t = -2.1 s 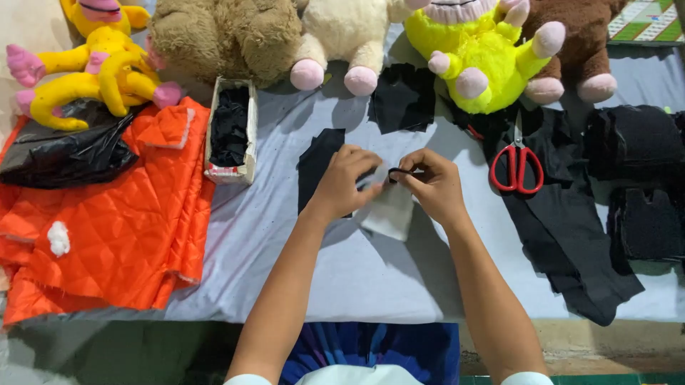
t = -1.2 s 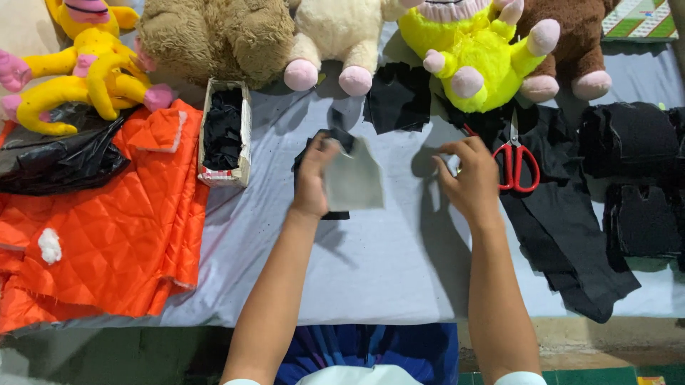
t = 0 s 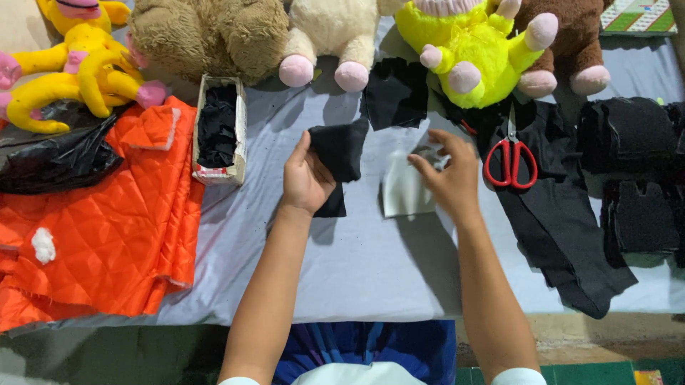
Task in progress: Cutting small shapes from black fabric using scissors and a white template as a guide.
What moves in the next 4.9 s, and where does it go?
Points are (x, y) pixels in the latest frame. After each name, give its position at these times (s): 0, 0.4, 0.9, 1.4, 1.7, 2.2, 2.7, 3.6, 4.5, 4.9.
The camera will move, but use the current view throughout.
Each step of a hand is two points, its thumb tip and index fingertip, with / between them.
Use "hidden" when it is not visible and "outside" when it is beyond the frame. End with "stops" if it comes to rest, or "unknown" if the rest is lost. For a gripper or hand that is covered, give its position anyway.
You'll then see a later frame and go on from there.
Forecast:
white template: (408, 186) (400, 196) (400, 196) (400, 196) (400, 196) (400, 196) (400, 196) (400, 196) (429, 180) (409, 194)
small black fabric piece: (340, 149) (379, 155) (408, 155) (369, 164) (379, 170) (382, 166) (397, 172) (355, 159) (351, 158) (374, 177)
left hand: (305, 130)/(325, 132) (337, 143)/(344, 148) (348, 147)/(352, 137) (315, 132)/(367, 126) (377, 165)/(384, 154) (377, 177)/(377, 144) (370, 159)/(392, 148) (344, 156)/(350, 118) (354, 168)/(346, 122) (373, 170)/(364, 122)
right hand: (407, 158)/(430, 133) (401, 169)/(408, 167) (426, 151)/(429, 156) (398, 161)/(406, 155) (390, 169)/(395, 155) (403, 156)/(399, 154) (395, 160)/(395, 148) (400, 152)/(394, 149) (439, 154)/(443, 156) (402, 167)/(408, 172)

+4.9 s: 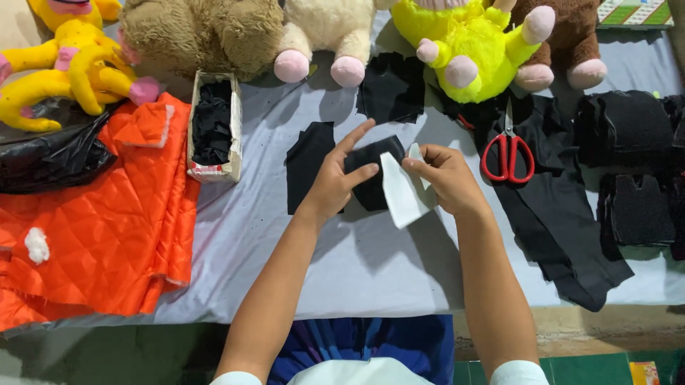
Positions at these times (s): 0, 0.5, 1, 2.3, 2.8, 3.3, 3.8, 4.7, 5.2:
white template: (407, 188) (400, 173) (425, 161) (373, 167) (373, 171) (377, 175) (384, 174) (372, 175) (372, 176)
left hand: (370, 165)/(361, 117) (387, 174)/(385, 174) (356, 157)/(344, 150) (355, 166)/(352, 148) (356, 168)/(357, 157) (364, 167)/(367, 155) (381, 186)/(381, 174) (348, 171)/(347, 152) (347, 171)/(347, 152)
right hand: (399, 162)/(406, 167) (419, 139)/(407, 158) (449, 130)/(442, 149) (385, 139)/(392, 131) (425, 122)/(425, 121) (481, 107)/(471, 114) (483, 108)/(471, 117) (384, 171)/(377, 159) (379, 169)/(374, 158)

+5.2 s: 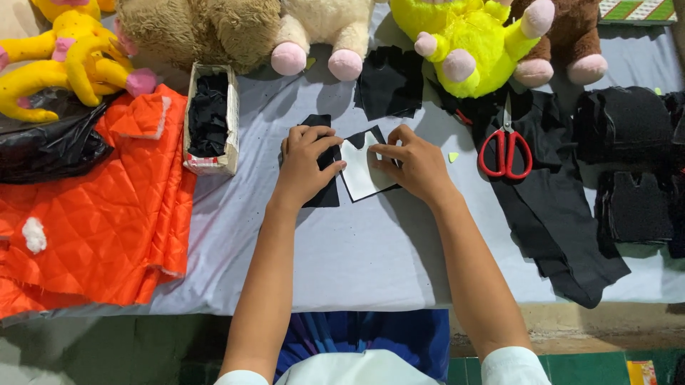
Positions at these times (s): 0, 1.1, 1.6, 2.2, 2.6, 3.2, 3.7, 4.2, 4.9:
yellow-green tailor's chalk: (453, 156) (453, 156) (453, 156) (453, 156) (453, 156) (460, 154) (377, 185) (383, 184) (394, 184)
left hand: (342, 165)/(343, 145) (342, 166)/(343, 145) (342, 165)/(343, 146) (343, 164)/(343, 144) (369, 186)/(377, 173) (367, 185)/(379, 169) (365, 188)/(370, 179) (367, 185)/(374, 177) (367, 185)/(378, 173)
right hand: (375, 162)/(370, 152) (376, 164)/(369, 152) (376, 164)/(370, 151) (380, 161)/(374, 148) (450, 151)/(451, 143) (451, 162)/(450, 153) (385, 189)/(375, 186) (390, 185)/(383, 185) (401, 184)/(393, 181)

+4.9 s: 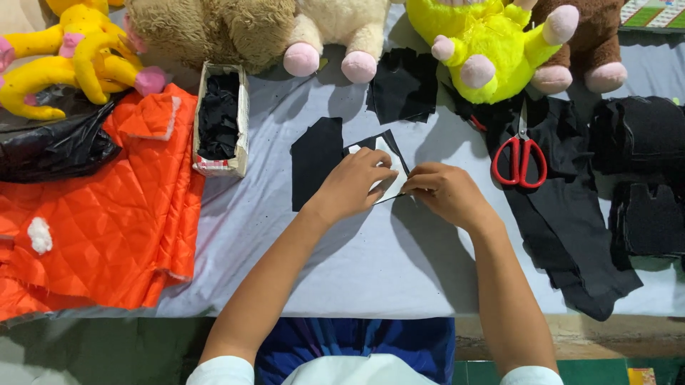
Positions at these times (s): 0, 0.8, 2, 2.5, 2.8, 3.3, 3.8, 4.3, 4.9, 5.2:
yellow-green tailor's chalk: (408, 192) (418, 177) (410, 168) (412, 164) (406, 166) (423, 187) (399, 156) (389, 147) (380, 137) (393, 145)
left hand: (379, 192)/(390, 180) (400, 180)/(391, 180) (393, 184)/(392, 155) (398, 182)/(391, 154) (395, 182)/(391, 155) (402, 181)/(391, 155) (392, 184)/(391, 155) (379, 179)/(389, 167) (377, 180)/(384, 175) (380, 182)/(388, 164)
right hand: (413, 192)/(406, 189) (418, 167)/(416, 163) (408, 162)/(404, 159) (414, 164)/(411, 159) (409, 166)/(406, 162) (427, 190)/(420, 183) (408, 155)/(402, 150) (399, 145)/(392, 143) (391, 132)/(385, 129) (403, 145)/(396, 141)

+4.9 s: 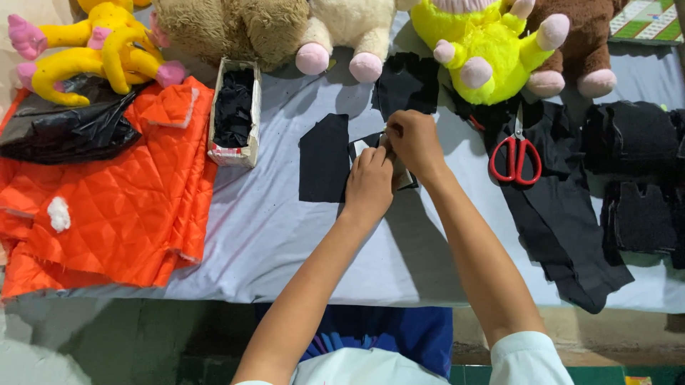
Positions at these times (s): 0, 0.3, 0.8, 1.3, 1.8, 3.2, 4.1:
yellow-green tailor's chalk: (384, 133) (396, 140) hidden hidden hidden hidden hidden
left hand: (380, 173)/(387, 169) (383, 176)/(391, 158) (380, 174)/(387, 168) (388, 174)/(389, 174) (390, 178)/(388, 182) (403, 172)/(394, 156) (405, 175)/(392, 154)
right hand: (394, 129)/(388, 126) (405, 141)/(399, 136) (393, 125)/(387, 124) (392, 129)/(388, 128) (381, 133)/(375, 135) (384, 140)/(379, 144) (384, 131)/(374, 133)

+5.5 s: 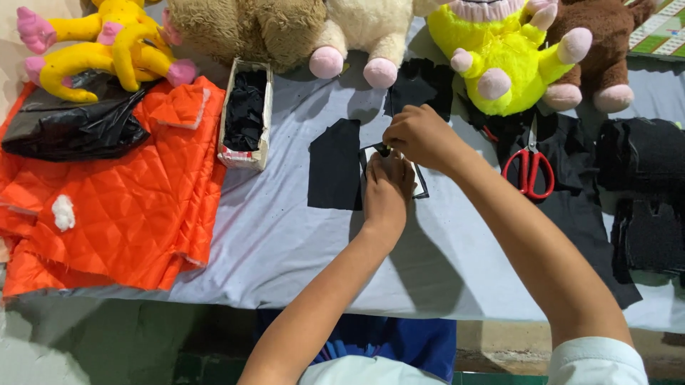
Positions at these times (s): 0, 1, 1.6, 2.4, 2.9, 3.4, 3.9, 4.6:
left hand: (416, 185)/(405, 161) (421, 184)/(406, 169) (415, 180)/(403, 158) (415, 187)/(408, 160) (412, 192)/(410, 163) (407, 192)/(397, 177) (408, 195)/(401, 179) (408, 199)/(407, 182)
right hand: (392, 145)/(385, 143) (390, 153)/(384, 154) (386, 147)/(381, 144) (377, 142)/(372, 141) (367, 146)/(368, 144) (370, 161)/(368, 169) (359, 151)/(367, 160) (371, 159)/(369, 158)

